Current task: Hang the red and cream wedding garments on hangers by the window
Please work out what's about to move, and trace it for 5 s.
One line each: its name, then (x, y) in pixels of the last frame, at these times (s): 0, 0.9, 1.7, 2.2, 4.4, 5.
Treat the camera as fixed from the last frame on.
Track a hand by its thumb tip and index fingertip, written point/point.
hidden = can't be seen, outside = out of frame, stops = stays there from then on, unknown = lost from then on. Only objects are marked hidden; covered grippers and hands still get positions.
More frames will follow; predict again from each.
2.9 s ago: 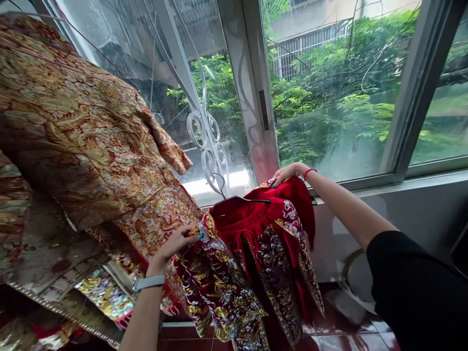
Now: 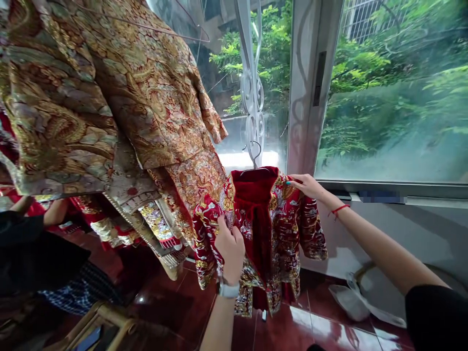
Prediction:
red embroidered jacket: (257, 234) (262, 234) (267, 228) (258, 229) (263, 234) (262, 237)
left hand: (236, 230)/(228, 217) (258, 249)/(254, 232) (266, 204)/(267, 203) (248, 220)/(236, 206) (268, 304)/(267, 301) (270, 306)/(268, 298)

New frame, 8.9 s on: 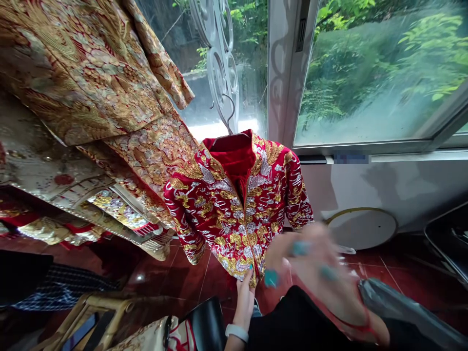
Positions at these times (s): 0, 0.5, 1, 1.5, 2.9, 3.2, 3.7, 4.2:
red embroidered jacket: hidden (242, 207) (243, 208) (243, 207) (242, 205) (242, 205) (241, 207) (230, 207)

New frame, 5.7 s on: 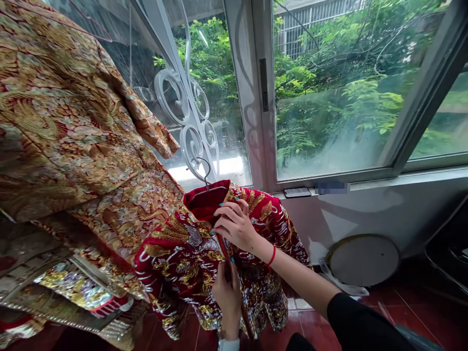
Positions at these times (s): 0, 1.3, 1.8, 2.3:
red embroidered jacket: (219, 258) (224, 265) (225, 268) (227, 261)
left hand: (231, 265)/(228, 263) (167, 252)/(162, 238) (153, 270)/(156, 255) (169, 291)/(154, 276)
right hand: (214, 227)/(216, 227) (262, 214)/(264, 191) (267, 209)/(259, 192) (277, 223)/(273, 210)

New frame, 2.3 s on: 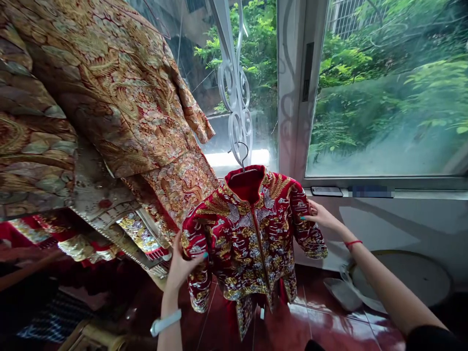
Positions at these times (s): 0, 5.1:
red embroidered jacket: (250, 236) (270, 271)
right hand: (301, 213)/(298, 200) (267, 264)/(261, 278)

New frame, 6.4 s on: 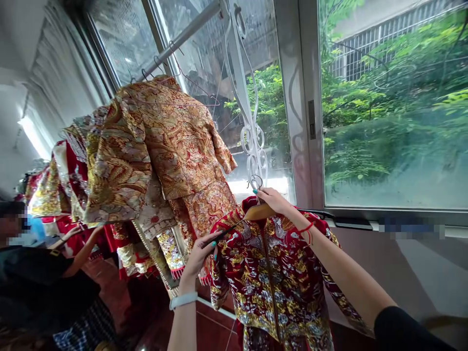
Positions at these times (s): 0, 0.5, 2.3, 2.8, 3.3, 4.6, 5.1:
wooden hanger with black arms: (259, 212) (259, 211) (270, 206) hidden hidden hidden (264, 208)
left hand: (219, 242)/(223, 232) (251, 205)/(238, 185) (227, 246)/(219, 239) outside outside outside unknown
right hand: (256, 192)/(259, 202) (270, 213)/(267, 209) (278, 205)/(282, 214) unknown

